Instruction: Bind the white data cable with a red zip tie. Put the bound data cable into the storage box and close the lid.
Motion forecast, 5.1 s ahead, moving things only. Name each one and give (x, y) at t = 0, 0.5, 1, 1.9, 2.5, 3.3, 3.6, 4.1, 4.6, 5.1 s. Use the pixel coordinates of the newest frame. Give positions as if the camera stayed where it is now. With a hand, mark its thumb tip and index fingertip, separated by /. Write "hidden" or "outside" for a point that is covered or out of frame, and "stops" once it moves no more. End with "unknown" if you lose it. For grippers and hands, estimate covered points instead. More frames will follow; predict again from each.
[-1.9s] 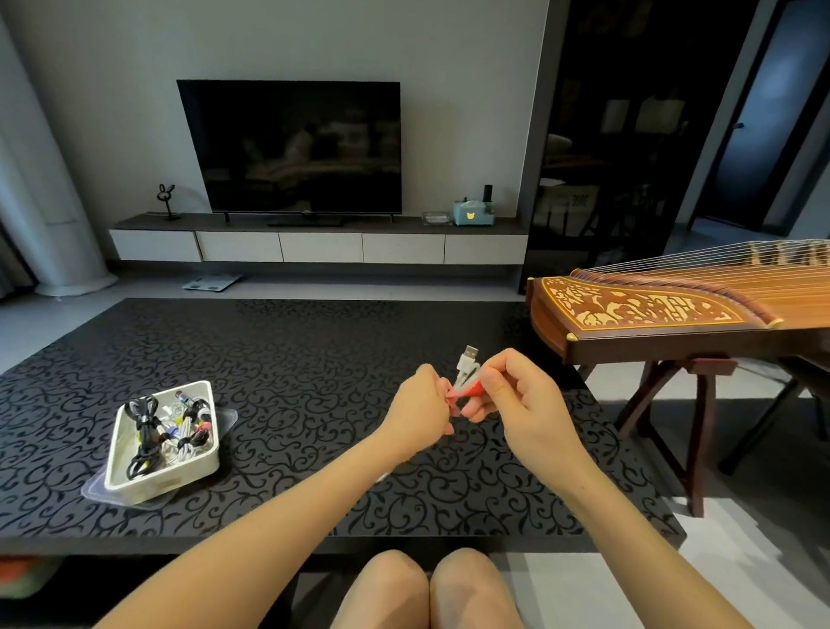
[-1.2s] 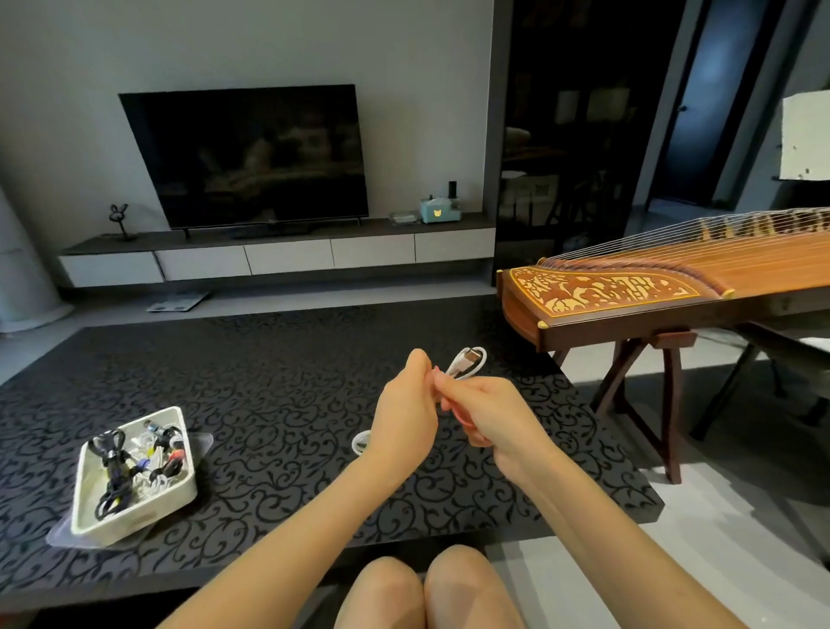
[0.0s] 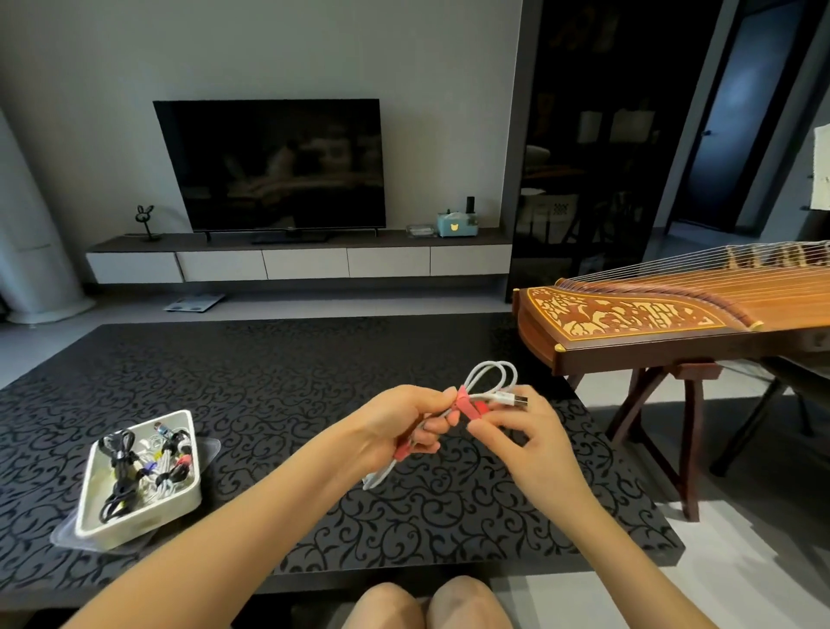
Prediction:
white data cable: (438, 416) (517, 492) (425, 469) (485, 496) (394, 465) (325, 441) (320, 443) (366, 420) (349, 449) (359, 467)
red cable tie: (467, 405) (500, 453) (477, 462) (469, 470) (421, 466) (311, 410) (308, 411) (352, 390) (323, 449) (356, 456)
white storage box of cables: (140, 479) (140, 479) (140, 479) (140, 479) (140, 479) (123, 465) (142, 465) (281, 475) (354, 474) (354, 474)
clear plastic lid: (135, 498) (135, 498) (135, 498) (135, 498) (135, 498) (135, 498) (135, 498) (135, 498) (135, 498) (159, 490)
left hand: (457, 391)/(456, 417) (503, 468)/(491, 493) (452, 434)/(459, 450) (465, 485)/(453, 486) (420, 464)/(417, 492) (199, 453)/(185, 458) (171, 497)/(200, 460) (343, 470)/(353, 457) (266, 450)/(271, 452) (175, 512)/(179, 510)
right hand: (466, 420)/(464, 431) (479, 441)/(464, 398) (483, 462)/(473, 461) (456, 461)/(461, 481) (416, 478)/(439, 477) (329, 449)/(354, 471) (319, 446)/(342, 473) (367, 423)/(389, 452) (363, 439)/(376, 448) (379, 455)/(375, 453)

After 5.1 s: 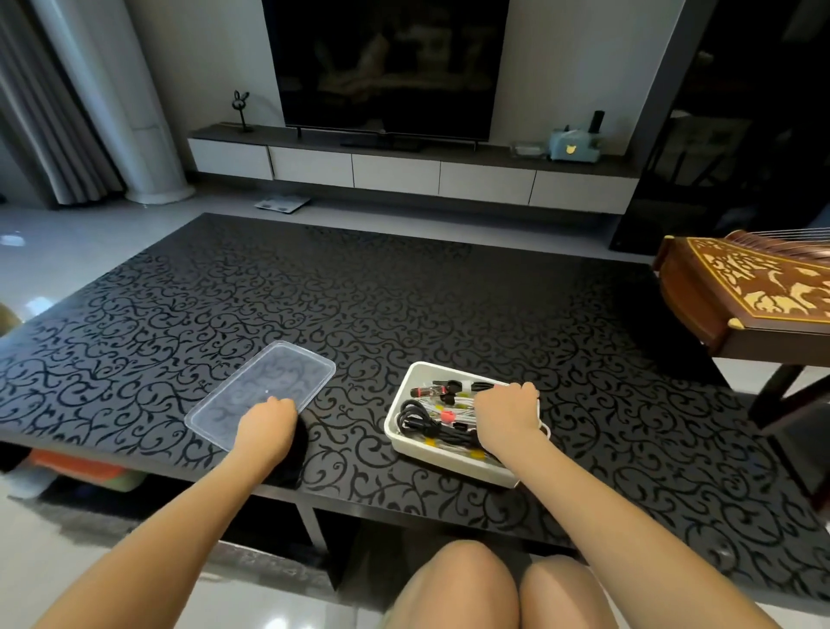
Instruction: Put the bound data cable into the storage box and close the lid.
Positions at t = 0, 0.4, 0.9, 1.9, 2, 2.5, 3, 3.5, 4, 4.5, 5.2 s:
red cable tie: (465, 406) (492, 418) stops
clear plastic lid: (262, 394) (382, 318) (501, 402) (462, 419) stops
left hand: (276, 418)/(278, 415) (335, 308)/(349, 292) (434, 341)/(410, 332) (396, 401)/(401, 361) (394, 405)/(398, 360) (397, 399)/(399, 360) (395, 400)/(397, 356) (399, 389)/(396, 402) (397, 399)/(400, 361) (395, 396)/(405, 365) (409, 375)/(407, 355)
right hand: (492, 411)/(486, 407) (511, 356)/(515, 320) (561, 425)/(556, 437) (519, 418)/(532, 374) (514, 415)/(535, 377) (531, 396)/(529, 391) (528, 387)/(531, 379) (521, 390)/(518, 404) (528, 385)/(522, 403) (535, 381)/(533, 387) (529, 400)/(545, 432)

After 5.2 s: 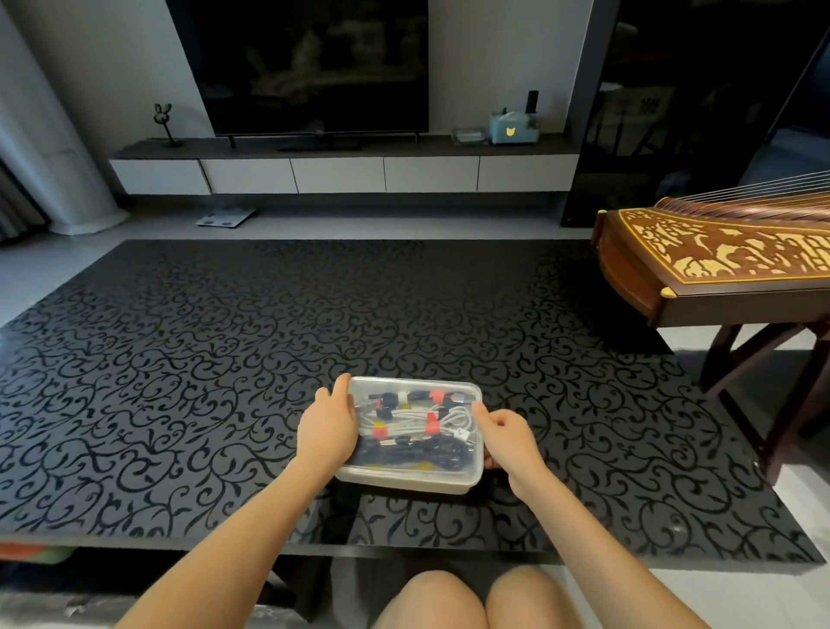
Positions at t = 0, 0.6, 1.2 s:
white data cable: (415, 425) (414, 427) (536, 373)
red cable tie: (432, 424) (434, 426) (552, 365)
white storage box of cables: (409, 437) (409, 437) (534, 380)
clear plastic lid: (409, 429) (409, 430) (533, 369)
left hand: (345, 392)/(344, 370) (346, 392)/(354, 368) (473, 398)/(489, 377)
right hand: (472, 401)/(489, 433) (469, 439)/(477, 459) (599, 378)/(606, 392)

